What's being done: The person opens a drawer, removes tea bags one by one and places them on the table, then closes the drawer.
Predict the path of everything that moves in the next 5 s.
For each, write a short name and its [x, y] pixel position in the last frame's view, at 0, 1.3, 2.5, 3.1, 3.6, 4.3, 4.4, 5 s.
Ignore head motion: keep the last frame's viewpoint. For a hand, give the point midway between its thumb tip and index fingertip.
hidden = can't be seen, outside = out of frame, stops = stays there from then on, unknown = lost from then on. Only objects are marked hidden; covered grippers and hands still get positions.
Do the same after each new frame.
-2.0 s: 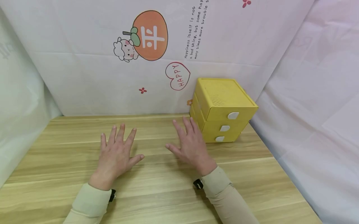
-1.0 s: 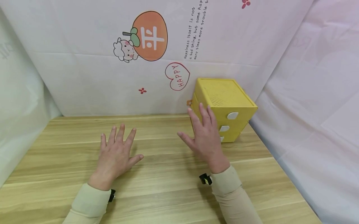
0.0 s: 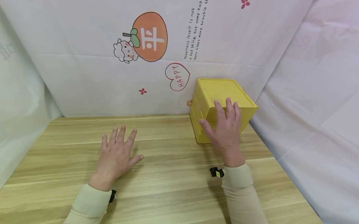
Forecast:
right hand: [212, 110] [248, 96] [264, 91] [254, 102] [249, 104] [248, 105] [247, 104] [243, 105]

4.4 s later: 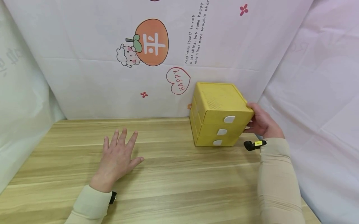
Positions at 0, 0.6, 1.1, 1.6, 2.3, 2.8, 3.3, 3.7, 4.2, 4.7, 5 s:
yellow three-drawer storage box: [220, 114] [217, 115] [212, 115] [208, 116] [202, 116] [199, 116] [196, 116] [193, 117] [190, 116] [187, 116] [186, 116]
yellow drawer with white handle: [228, 118] [224, 118] [219, 119] [214, 119] [208, 120] [205, 120] [201, 120] [197, 120] [194, 120] [191, 120] [189, 120]
right hand: [247, 107] [243, 108] [238, 108] [233, 109] [227, 108] [224, 108] [220, 108] [217, 109] [214, 109] [211, 109] [209, 109]

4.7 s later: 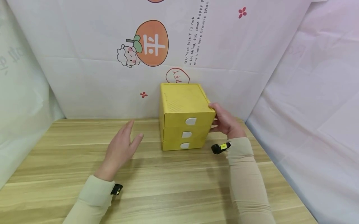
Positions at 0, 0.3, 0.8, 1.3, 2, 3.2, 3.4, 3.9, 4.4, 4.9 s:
yellow three-drawer storage box: [186, 116] [185, 116] [182, 117] [180, 117] [177, 117] [169, 118] [167, 118] [164, 118] [162, 118] [160, 118]
yellow drawer with white handle: [190, 120] [188, 120] [185, 120] [182, 121] [179, 121] [170, 122] [169, 122] [166, 123] [163, 123] [161, 122]
left hand: [141, 126] [147, 116] [156, 105] [160, 101] [155, 101] [146, 102] [145, 102] [142, 103] [140, 102] unknown
right hand: [210, 109] [208, 109] [205, 109] [203, 109] [199, 109] [192, 109] [191, 110] [188, 109] [186, 110] [184, 109]

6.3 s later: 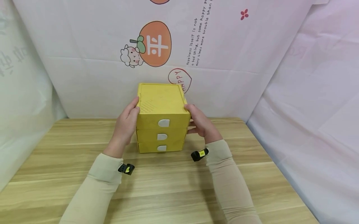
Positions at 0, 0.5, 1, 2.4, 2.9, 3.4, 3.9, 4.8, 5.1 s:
right hand: [186, 109] [187, 106] [190, 101] [161, 118] [159, 124] [158, 126] [158, 129] [163, 123] [163, 123]

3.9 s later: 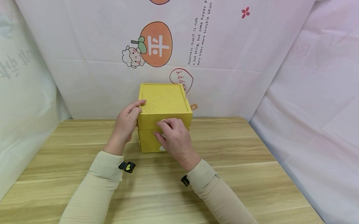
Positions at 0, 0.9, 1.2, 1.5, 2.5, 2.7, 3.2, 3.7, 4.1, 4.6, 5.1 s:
right hand: [160, 128] [164, 122] [164, 123] [164, 123] [165, 124] [165, 125] [165, 127] [165, 129] [165, 131] [166, 133] [165, 136]

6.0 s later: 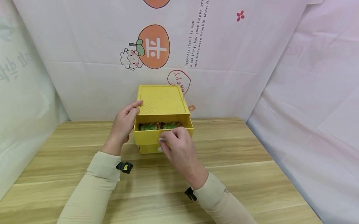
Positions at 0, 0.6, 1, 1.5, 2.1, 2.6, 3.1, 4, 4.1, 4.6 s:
yellow drawer with white handle: [163, 131] [163, 132] [164, 134] [164, 134] [164, 135] [164, 137] stops
right hand: [164, 140] [164, 143] [164, 146] [165, 147] [165, 150] [166, 152] [166, 154] [167, 156] [167, 156] [169, 153]

